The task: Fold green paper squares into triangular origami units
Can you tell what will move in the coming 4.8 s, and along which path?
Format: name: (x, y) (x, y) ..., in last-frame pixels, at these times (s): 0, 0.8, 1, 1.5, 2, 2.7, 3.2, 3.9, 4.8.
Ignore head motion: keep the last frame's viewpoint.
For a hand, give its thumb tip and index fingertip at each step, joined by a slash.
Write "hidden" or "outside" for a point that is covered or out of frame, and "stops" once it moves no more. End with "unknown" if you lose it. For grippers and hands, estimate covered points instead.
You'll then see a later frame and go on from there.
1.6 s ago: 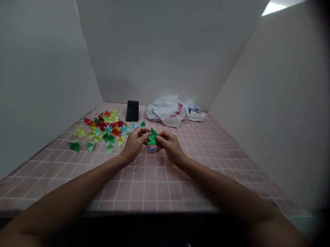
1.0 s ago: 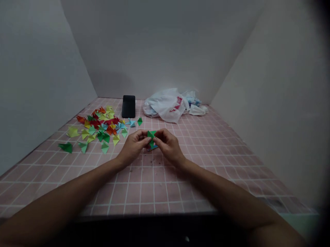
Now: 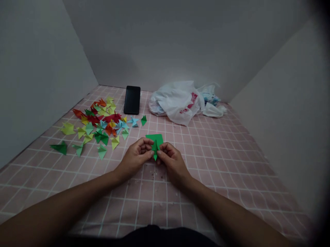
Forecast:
left hand: (156, 153)/(152, 145) (156, 153)/(154, 154) (155, 153)/(154, 154) (153, 151)/(153, 155) (154, 148)/(152, 143) (153, 150)/(152, 146) (154, 149)/(153, 146) (156, 152)/(154, 151) (156, 152)/(153, 149)

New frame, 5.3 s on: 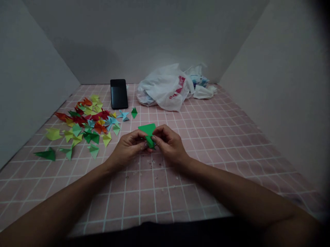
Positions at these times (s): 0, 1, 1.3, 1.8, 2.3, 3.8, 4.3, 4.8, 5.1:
left hand: (153, 144)/(148, 141) (144, 142)/(147, 145) (144, 141)/(147, 145) (144, 139)/(144, 141) (143, 140)/(146, 143) (149, 140)/(143, 137) stops
right hand: (152, 138)/(154, 138) (150, 142)/(153, 146) (151, 141)/(152, 145) (155, 134)/(157, 138) (152, 135)/(156, 138) (147, 146)/(154, 148) (150, 137)/(155, 144) (146, 141)/(153, 143) (147, 142)/(154, 143)

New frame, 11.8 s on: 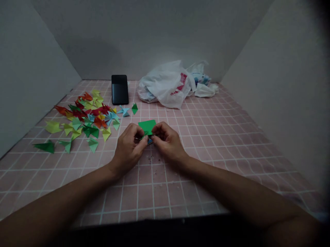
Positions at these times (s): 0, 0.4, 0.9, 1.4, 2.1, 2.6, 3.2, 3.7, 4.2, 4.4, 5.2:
left hand: (147, 136)/(143, 138) (149, 137)/(143, 139) (145, 133)/(138, 134) (153, 140)/(144, 140) (154, 142)/(147, 145) (152, 136)/(147, 133) (151, 137)/(147, 134) (151, 133)/(148, 137) (152, 132)/(148, 137) (150, 133)/(148, 137) (148, 135)/(147, 136)

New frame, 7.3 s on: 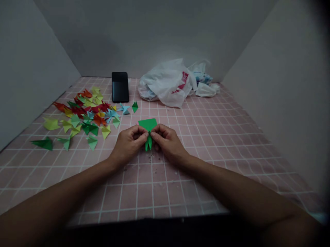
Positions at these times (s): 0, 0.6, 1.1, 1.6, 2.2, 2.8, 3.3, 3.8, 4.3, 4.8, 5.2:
green folded origami paper: (148, 141) (149, 142) (149, 143) (150, 142) (150, 139) (148, 138) (147, 141) (149, 138) (151, 133) stops
left hand: (150, 134)/(148, 137) (148, 134)/(149, 138) (150, 135)/(147, 137) (152, 136)/(149, 136) (152, 136)/(149, 137) (149, 131)/(147, 135) (148, 131)/(146, 137) (149, 134)/(146, 133) (150, 134)/(150, 129) (151, 134)/(150, 129) (151, 133)/(147, 131)
right hand: (149, 132)/(153, 136) (150, 135)/(153, 139) (149, 134)/(152, 138) (149, 133)/(153, 137) (150, 132)/(154, 136) (148, 136)/(153, 140) (148, 137)/(153, 140) (150, 134)/(154, 136) (151, 132)/(157, 132) (153, 133)/(156, 132) (152, 129)/(156, 127)

